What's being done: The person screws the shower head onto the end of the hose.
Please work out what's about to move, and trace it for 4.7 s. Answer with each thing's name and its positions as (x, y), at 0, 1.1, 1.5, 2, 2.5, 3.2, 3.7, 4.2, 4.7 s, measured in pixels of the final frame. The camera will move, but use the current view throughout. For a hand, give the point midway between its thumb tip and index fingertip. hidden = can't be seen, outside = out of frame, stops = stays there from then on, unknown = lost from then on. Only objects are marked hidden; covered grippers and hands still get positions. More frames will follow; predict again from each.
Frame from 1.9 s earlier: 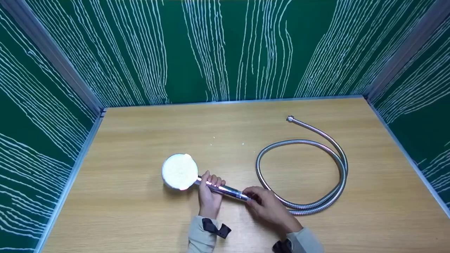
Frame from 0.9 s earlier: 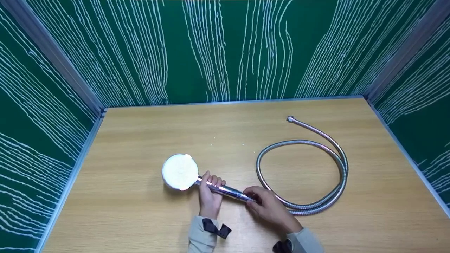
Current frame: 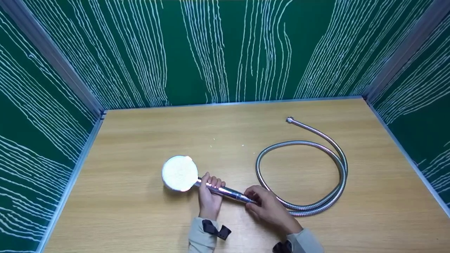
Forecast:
chrome shower head with white face: (193, 179) (193, 180) (194, 173) (194, 171) (194, 172) (195, 172) (195, 172) (196, 172) (197, 168)
left hand: (217, 176) (218, 176) (219, 171) (218, 168) (219, 169) (219, 169) (219, 169) (220, 169) (223, 166)
right hand: (254, 200) (255, 199) (256, 194) stops

